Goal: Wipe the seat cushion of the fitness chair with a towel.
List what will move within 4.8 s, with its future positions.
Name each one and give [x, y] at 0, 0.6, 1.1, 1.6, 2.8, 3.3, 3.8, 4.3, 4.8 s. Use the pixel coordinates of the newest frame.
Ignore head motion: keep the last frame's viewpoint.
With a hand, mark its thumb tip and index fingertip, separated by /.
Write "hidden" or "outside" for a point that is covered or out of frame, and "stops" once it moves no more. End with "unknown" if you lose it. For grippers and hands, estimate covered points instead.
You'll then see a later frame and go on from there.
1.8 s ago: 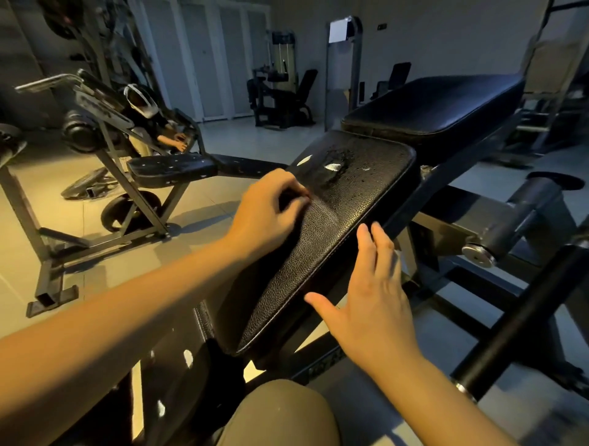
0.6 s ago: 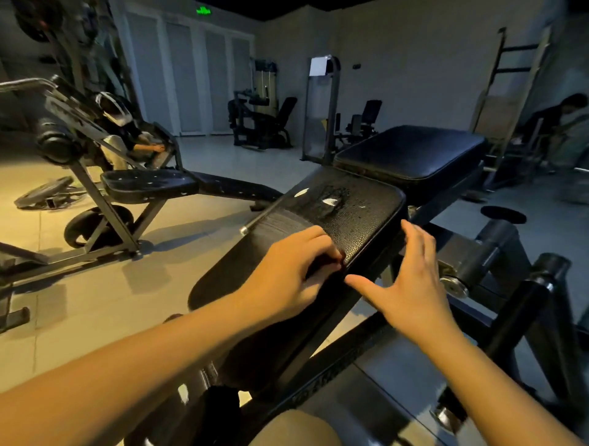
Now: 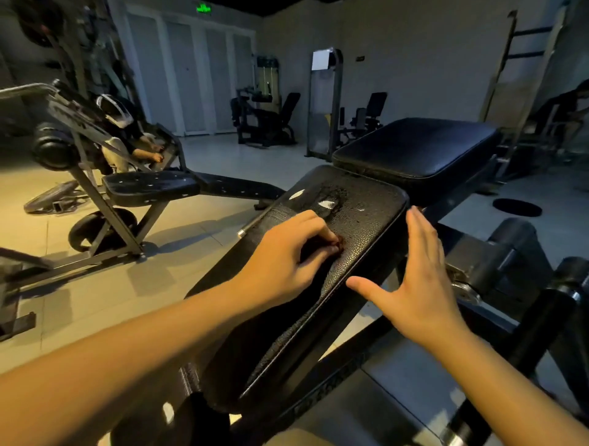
small reddish-brown towel: [325, 245] [320, 219] [343, 235] [342, 237] [279, 186] [282, 194] [294, 195] [309, 188] [330, 196]
left hand: [332, 252]/[330, 244] [329, 222]/[328, 218] [349, 240]/[347, 235] [349, 243]/[347, 237] [293, 187]/[291, 187] [296, 196]/[293, 195] [308, 197]/[303, 196] [324, 190]/[319, 188] [339, 197]/[335, 191]

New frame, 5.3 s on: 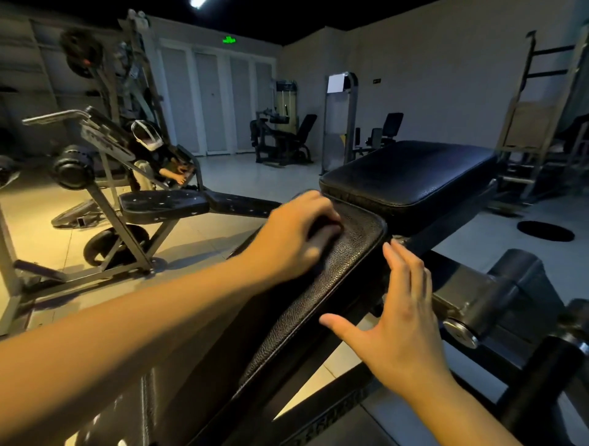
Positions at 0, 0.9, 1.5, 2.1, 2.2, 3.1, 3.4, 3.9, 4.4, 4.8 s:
small reddish-brown towel: [323, 225] [357, 238] [339, 210] [329, 205] [297, 192] [311, 220] [326, 232] [309, 233] [295, 224] [262, 223]
left hand: [333, 228]/[331, 224] [369, 242]/[367, 238] [351, 214]/[348, 211] [340, 209]/[338, 207] [309, 194]/[306, 194] [319, 221]/[316, 217] [335, 236]/[334, 231] [318, 236]/[315, 233] [304, 226]/[302, 223] [270, 224]/[268, 222]

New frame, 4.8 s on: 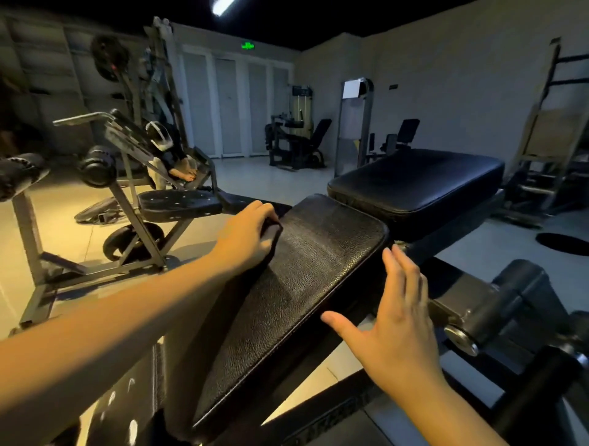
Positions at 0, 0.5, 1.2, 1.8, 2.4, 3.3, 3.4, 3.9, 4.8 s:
small reddish-brown towel: [270, 224] [266, 227] [317, 238] [333, 263] [318, 248] [332, 256] [298, 240] [291, 223] [277, 225]
left hand: [278, 225]/[275, 223] [273, 228]/[270, 226] [324, 241]/[323, 236] [343, 266]/[344, 260] [323, 255]/[322, 250] [335, 263]/[334, 255] [304, 244]/[302, 239] [298, 223]/[297, 220] [297, 218]/[282, 229]
right hand: [323, 315]/[380, 248] [324, 314]/[382, 248] [327, 316]/[380, 251] [340, 308]/[383, 246] [325, 315]/[378, 248] [325, 319]/[380, 246] [322, 322]/[380, 248] [321, 326]/[381, 250] [329, 319]/[386, 247]

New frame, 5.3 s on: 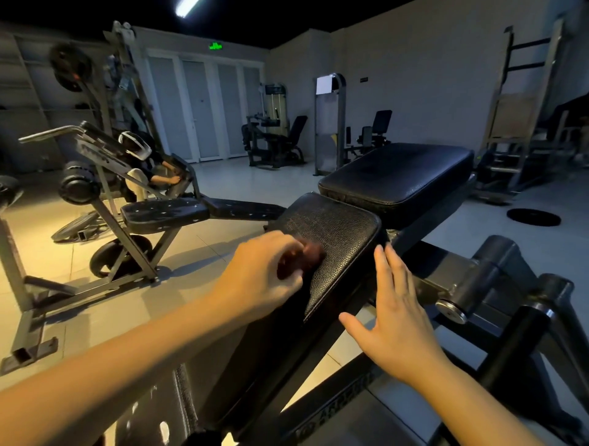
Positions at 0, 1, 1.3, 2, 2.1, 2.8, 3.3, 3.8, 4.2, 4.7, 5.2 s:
small reddish-brown towel: [300, 257] [293, 226] [310, 244] [302, 229] [302, 228] [327, 227] [312, 205] [362, 223] [367, 220] [319, 196] [308, 196]
left hand: [300, 274]/[302, 254] [299, 233]/[295, 209] [312, 255]/[316, 236] [297, 231]/[304, 218] [307, 236]/[307, 222] [327, 232]/[332, 216] [317, 201]/[318, 191] [358, 228]/[364, 212] [362, 226]/[369, 212] [321, 189]/[323, 183] [307, 196]/[308, 188]

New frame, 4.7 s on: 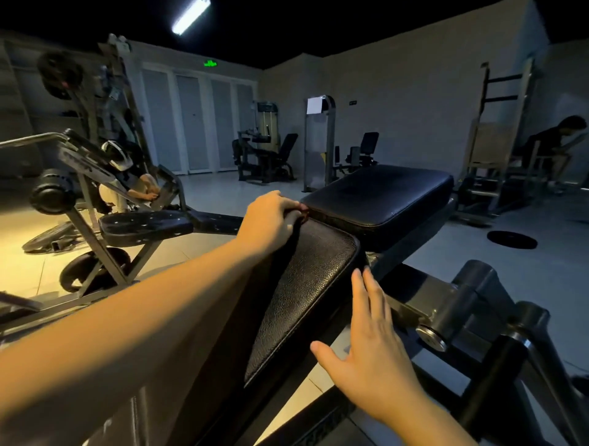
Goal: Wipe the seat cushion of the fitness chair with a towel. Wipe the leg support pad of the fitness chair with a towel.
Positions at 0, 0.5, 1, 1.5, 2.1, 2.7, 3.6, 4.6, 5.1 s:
small reddish-brown towel: [299, 215] [289, 214] [344, 255] [281, 366] outside outside outside outside outside
left hand: [301, 208]/[304, 202] [287, 215]/[289, 206] [341, 261]/[348, 243] [292, 362]/[287, 321] outside outside outside outside outside
right hand: [310, 338]/[360, 262] [317, 340]/[362, 263] [368, 296]/[368, 269] [288, 361]/[288, 330] outside outside outside outside outside

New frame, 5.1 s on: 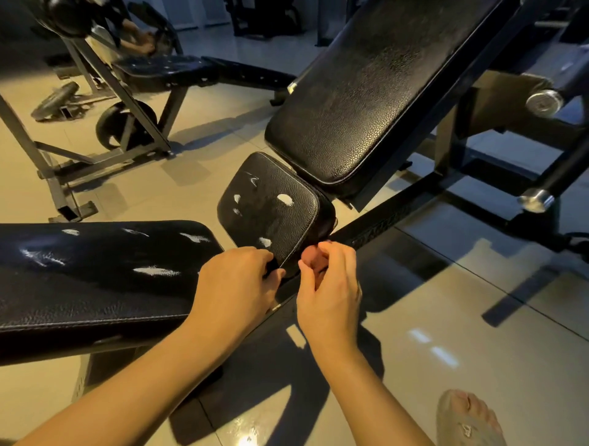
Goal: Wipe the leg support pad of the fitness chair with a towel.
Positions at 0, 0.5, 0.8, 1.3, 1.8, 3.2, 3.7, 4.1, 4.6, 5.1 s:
small reddish-brown towel: [316, 260] [322, 255] [340, 235] [318, 262] [331, 234] [298, 277] [302, 282] [302, 274] [322, 269] [310, 267]
right hand: [304, 260]/[315, 245] [306, 249]/[313, 245] [330, 221]/[337, 224] [316, 242]/[315, 249] [330, 217]/[326, 225] [302, 259]/[304, 260] [303, 262]/[304, 265] [304, 261]/[306, 262] [327, 251]/[332, 254] [318, 253]/[328, 259]

